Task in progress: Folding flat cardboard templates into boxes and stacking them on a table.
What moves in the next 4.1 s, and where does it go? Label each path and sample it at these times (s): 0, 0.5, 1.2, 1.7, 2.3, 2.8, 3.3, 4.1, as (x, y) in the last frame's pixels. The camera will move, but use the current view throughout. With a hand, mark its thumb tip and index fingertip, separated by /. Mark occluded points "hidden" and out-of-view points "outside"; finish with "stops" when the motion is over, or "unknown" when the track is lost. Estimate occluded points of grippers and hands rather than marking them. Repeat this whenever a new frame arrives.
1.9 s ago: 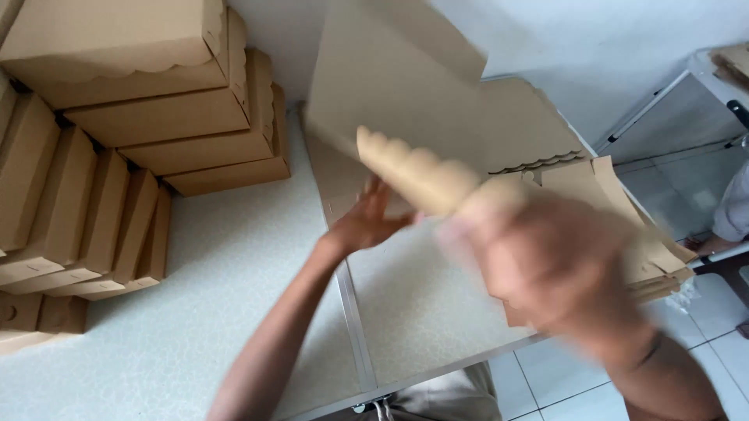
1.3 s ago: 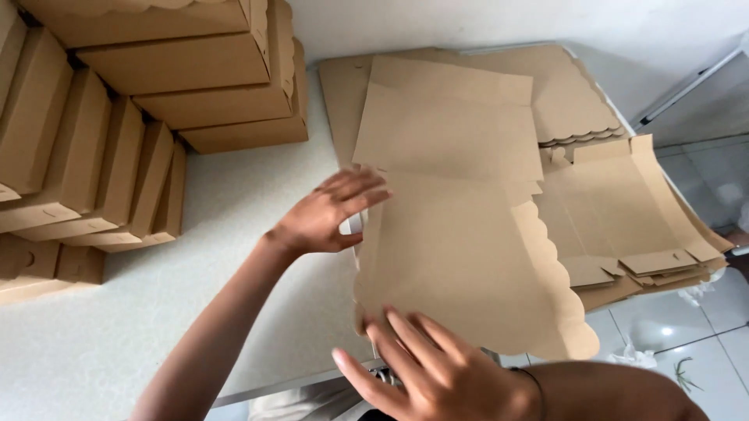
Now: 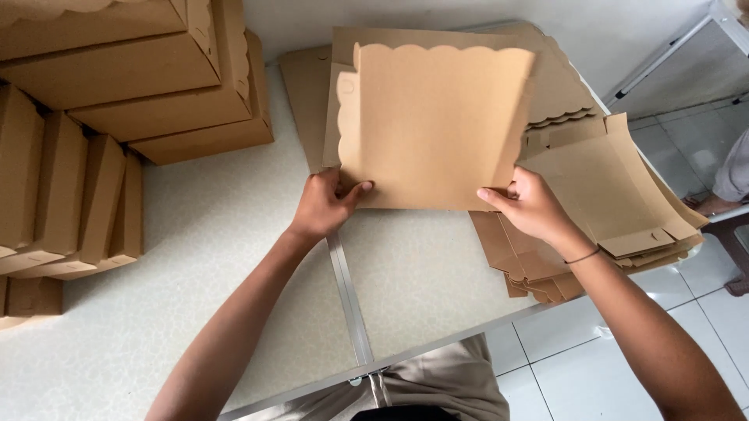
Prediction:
flat scalloped cardboard box template: (431, 134) (426, 134) (419, 139) (420, 137) (416, 166) (410, 181) (407, 182) (414, 183)
left hand: (366, 188)/(346, 196) (428, 190)/(434, 152) (424, 198)/(424, 164) (421, 190)/(406, 142) (408, 159)/(399, 145) (430, 221)/(407, 243) (444, 241)/(398, 242) (381, 231)/(396, 253)
right hand: (483, 194)/(486, 180) (478, 197)/(502, 164) (421, 231)/(425, 184) (427, 97)/(436, 72) (468, 175)/(466, 137) (498, 227)/(500, 233) (488, 250)/(473, 198) (467, 262)/(514, 231)

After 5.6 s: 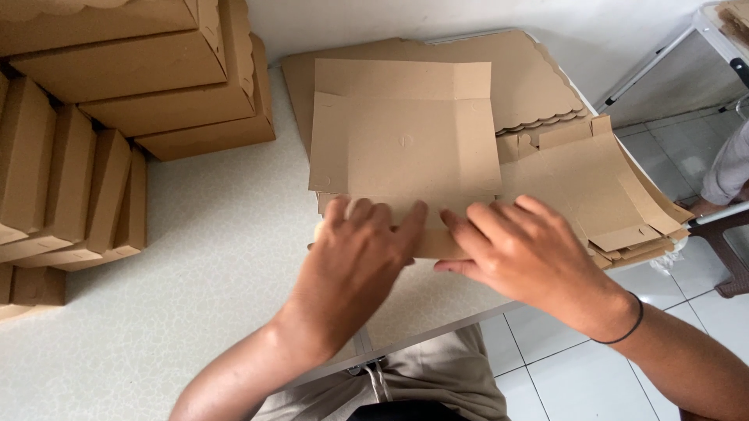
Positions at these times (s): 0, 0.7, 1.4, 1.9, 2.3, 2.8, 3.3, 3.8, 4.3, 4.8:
flat scalloped cardboard box template: (406, 173) (409, 164) (404, 165) (411, 162) (428, 146) (403, 135) (393, 134) (393, 121) (387, 122) (387, 123)
left hand: (401, 239)/(408, 217) (402, 254)/(420, 169) (379, 213)/(389, 233) (405, 190)/(408, 193) (301, 117)/(310, 127) (304, 219)/(306, 213) (316, 220)/(312, 221) (323, 208)/(325, 216) (314, 209)/(322, 211) (316, 212)/(324, 213)
right hand: (436, 265)/(458, 223) (474, 249)/(468, 192) (467, 234)/(475, 210) (498, 247)/(503, 202) (431, 229)/(419, 225) (328, 210)/(320, 216) (320, 225)/(325, 236) (332, 205)/(331, 214) stops

